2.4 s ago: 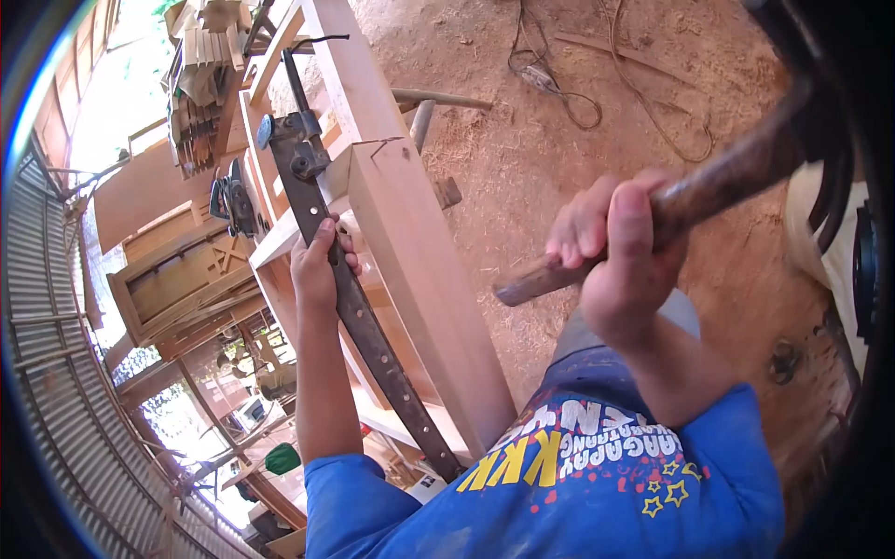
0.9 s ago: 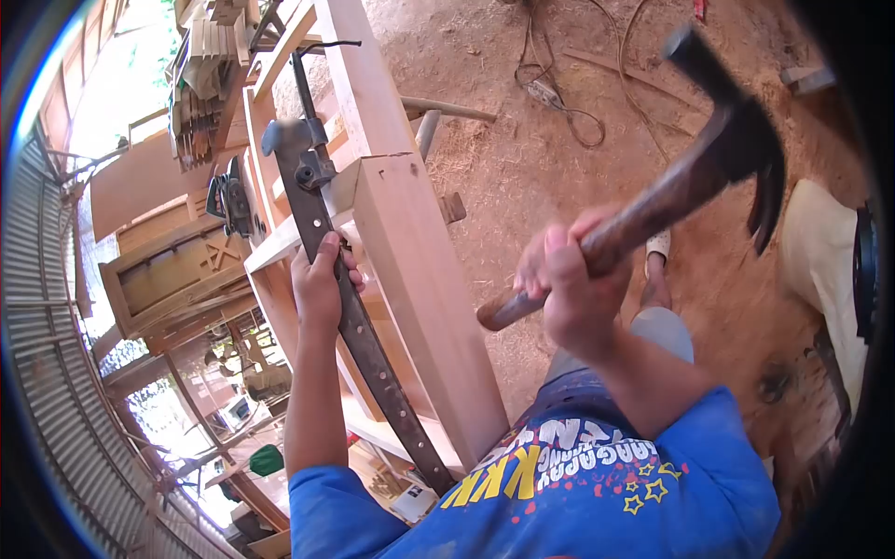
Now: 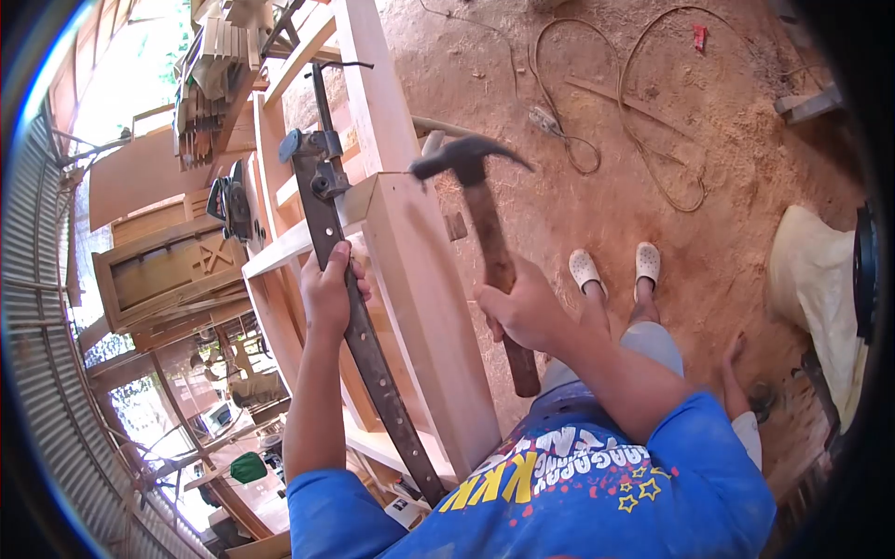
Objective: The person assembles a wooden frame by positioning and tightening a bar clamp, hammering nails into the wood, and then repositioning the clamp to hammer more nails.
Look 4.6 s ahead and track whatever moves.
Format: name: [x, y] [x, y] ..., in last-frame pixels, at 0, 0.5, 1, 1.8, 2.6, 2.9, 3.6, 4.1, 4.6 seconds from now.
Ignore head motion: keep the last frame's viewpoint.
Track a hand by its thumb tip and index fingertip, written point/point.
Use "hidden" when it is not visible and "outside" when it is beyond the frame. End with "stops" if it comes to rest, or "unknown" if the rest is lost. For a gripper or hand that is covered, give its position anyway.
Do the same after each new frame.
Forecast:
claw hammer with wooden handle: [488, 235] [564, 257] [664, 278] [541, 141] [583, 118] [688, 145] [630, 137] [649, 128] [640, 142]
long metal bar clamp: [364, 342] [361, 342] [339, 286] stops
left hand: [342, 244]/[349, 257] [352, 243]/[303, 226] [368, 195]/[327, 170] [318, 228]/[312, 216] [361, 254]/[365, 258] [344, 256]/[349, 264] [361, 264]/[357, 254] [357, 286]/[352, 278] [334, 260]/[332, 250]
right hand: [479, 293]/[486, 285] [577, 302]/[590, 291] [673, 310]/[684, 293] [541, 179]/[550, 163] [597, 131]/[609, 124] [692, 170]/[706, 170] [639, 154]/[652, 151] [649, 144]/[662, 145] [644, 155]/[655, 154]

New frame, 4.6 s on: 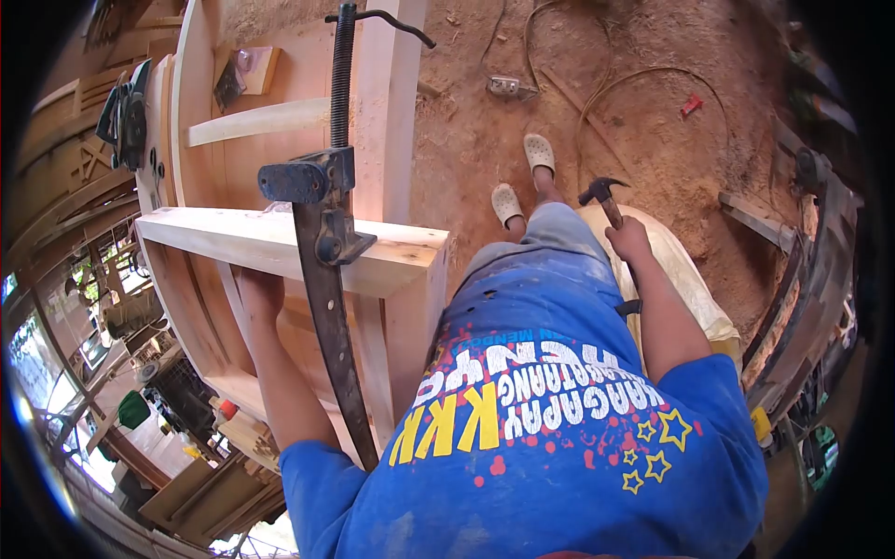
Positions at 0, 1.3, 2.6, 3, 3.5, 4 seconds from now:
claw hammer with wooden handle: [613, 214] [633, 247] [560, 341] [536, 346] [620, 357] [641, 383]
long metal bar clamp: [331, 328] [331, 328] [331, 328] [331, 328] [332, 380] [332, 376]
small metal nail: hidden [201, 326] [458, 258] [457, 260] [444, 270] [444, 270]
left hand: [271, 255]/[266, 239] [210, 316]/[196, 292] [471, 275]/[469, 261] [463, 275]/[464, 263] [340, 260]/[299, 215] [327, 253]/[328, 232]
right hand: [611, 229]/[619, 230] [627, 267]/[637, 268] [541, 367]/[543, 359] [526, 362]/[528, 361] [591, 380]/[577, 380] [583, 377]/[573, 374]

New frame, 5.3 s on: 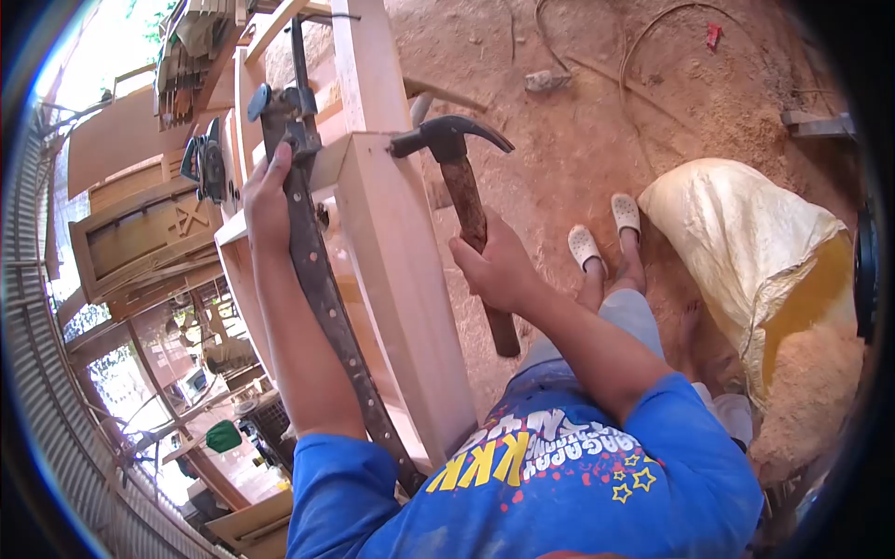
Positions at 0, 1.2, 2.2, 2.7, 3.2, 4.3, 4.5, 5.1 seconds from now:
claw hammer with wooden handle: [468, 210] [514, 175] [540, 40] outside [304, 37] [266, 25] [266, 25] [315, 32]
long metal bar clamp: [329, 307] [323, 294] [266, 252] [235, 270] [246, 245] [230, 208] [229, 207] [243, 220]
left hand: [280, 140]/[297, 142] [283, 141]/[298, 143] [277, 149]/[285, 143] [268, 147]/[272, 138] [276, 127]/[269, 138] [281, 106]/[277, 128] [281, 105]/[277, 126] [275, 117]/[267, 129]
right hand: [467, 233]/[472, 232] [470, 228]/[477, 224] [552, 65]/[568, 62] outside [304, 41]/[307, 41] [270, 48]/[292, 49] [271, 48]/[291, 50] [312, 24]/[310, 39]

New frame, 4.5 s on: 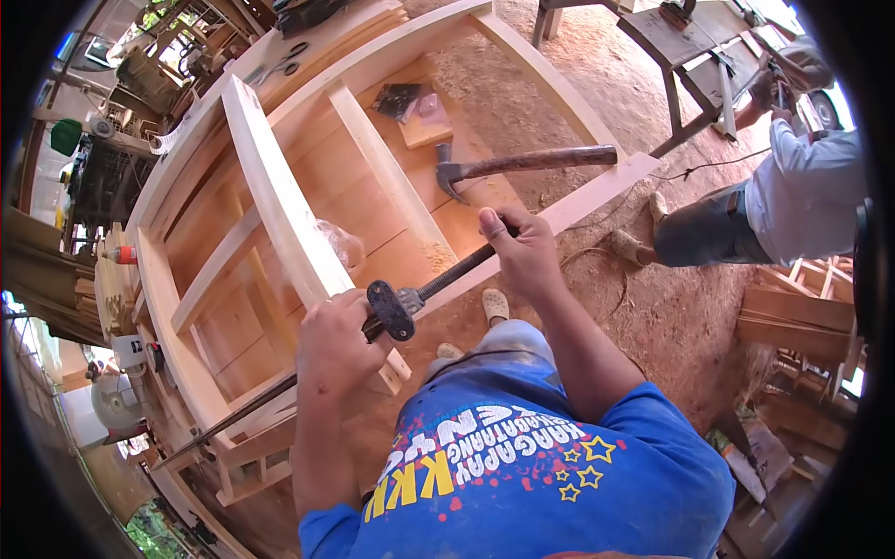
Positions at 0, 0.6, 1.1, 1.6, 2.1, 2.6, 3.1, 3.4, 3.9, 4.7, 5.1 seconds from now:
long metal bar clamp: [294, 382] [289, 373] [294, 378] [294, 382] [280, 385] [268, 386] [272, 383] [261, 399] [272, 391] [261, 395] [258, 402]
left hand: [404, 328]/[381, 314] [389, 326]/[374, 298] [395, 327]/[383, 296] [395, 333]/[373, 318] [388, 344]/[369, 326] [381, 346]/[364, 334] [381, 347]/[367, 332] [381, 342]/[367, 330] [389, 338]/[371, 327] [388, 333]/[373, 310] [243, 385]/[229, 370]
right hand: [482, 214]/[480, 234] [526, 161]/[507, 152] [487, 229]/[474, 241] [490, 197]/[488, 221] [475, 196]/[484, 228] [472, 204]/[479, 218] [529, 189]/[517, 217] [514, 215]/[490, 247] [478, 204]/[483, 218] [469, 298]/[470, 271] [370, 323]/[363, 297]

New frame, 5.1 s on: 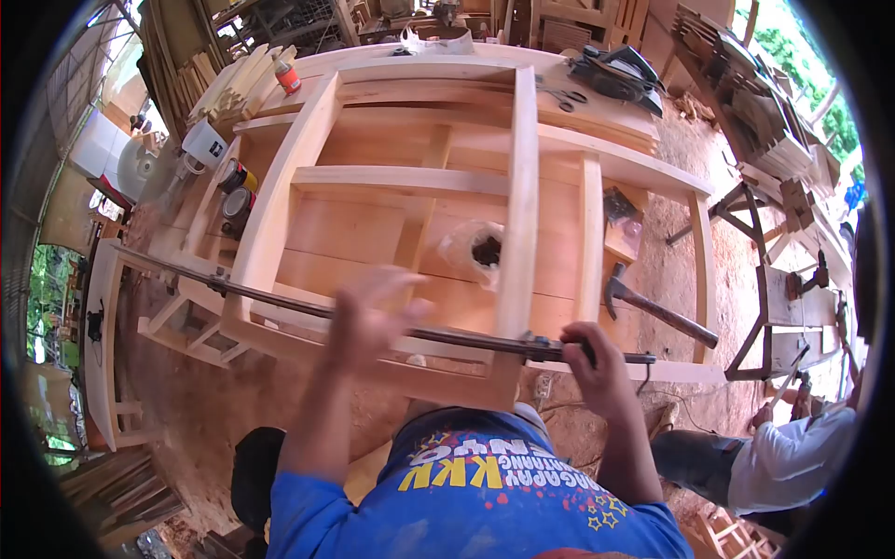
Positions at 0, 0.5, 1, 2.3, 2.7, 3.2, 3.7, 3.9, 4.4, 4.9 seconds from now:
long metal bar clamp: [375, 326] [311, 309] [312, 308] [369, 407] [388, 457] [318, 442] [180, 402] [186, 373] [192, 308] [201, 260]
left hand: [419, 309]/[410, 283] [188, 267]/[199, 270] [198, 259]/[200, 273] [149, 302]/[156, 314] [134, 348]/[145, 355] [169, 426]/[193, 435] [189, 391]/[199, 404] [207, 361]/[211, 374] [213, 307]/[217, 314] [224, 275]/[218, 281]
right hand: [565, 352]/[570, 330] [583, 323]/[593, 321] [586, 327]/[599, 341] [610, 411]/[606, 427] [590, 445]/[586, 457] [541, 457]/[547, 456] [543, 462]/[542, 467] [523, 457]/[522, 461] [505, 452]/[512, 455] [290, 371]/[295, 337]

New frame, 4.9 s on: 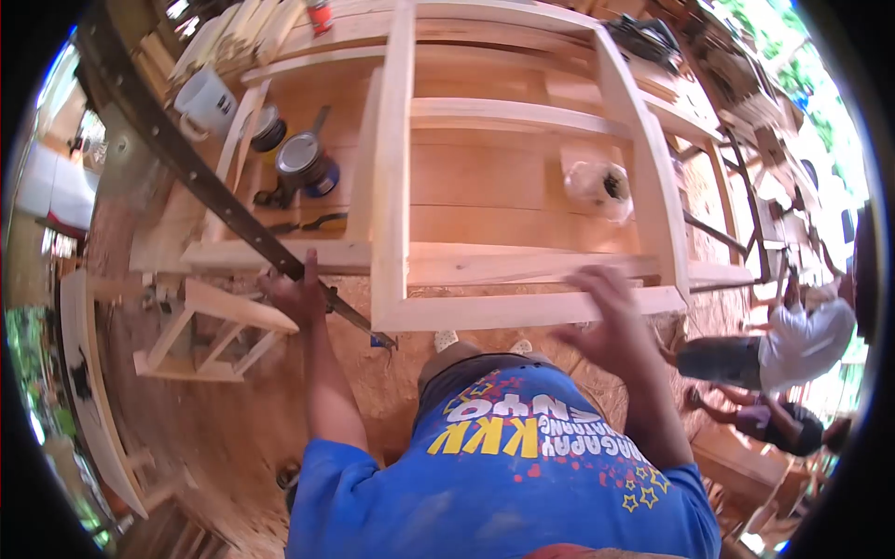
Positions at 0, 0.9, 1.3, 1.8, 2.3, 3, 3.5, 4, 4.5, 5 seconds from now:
long metal bar clamp: [259, 240] [318, 258] [354, 275] stops
left hand: [312, 252]/[296, 264] [419, 283]/[396, 274] [709, 406]/[698, 404] [723, 418]/[710, 410] [731, 420]/[720, 412] [719, 412]/[709, 405] [641, 311]/[644, 283] [631, 316]/[636, 288] stops
right hand: [567, 327]/[578, 283] [592, 386]/[589, 371] [669, 451]/[652, 456] [692, 443]/[672, 451] [692, 442]/[677, 447] [673, 438]/[657, 441] [643, 351]/[658, 322] [640, 340]/[665, 302] [642, 347]/[673, 311] [664, 343]/[660, 312]

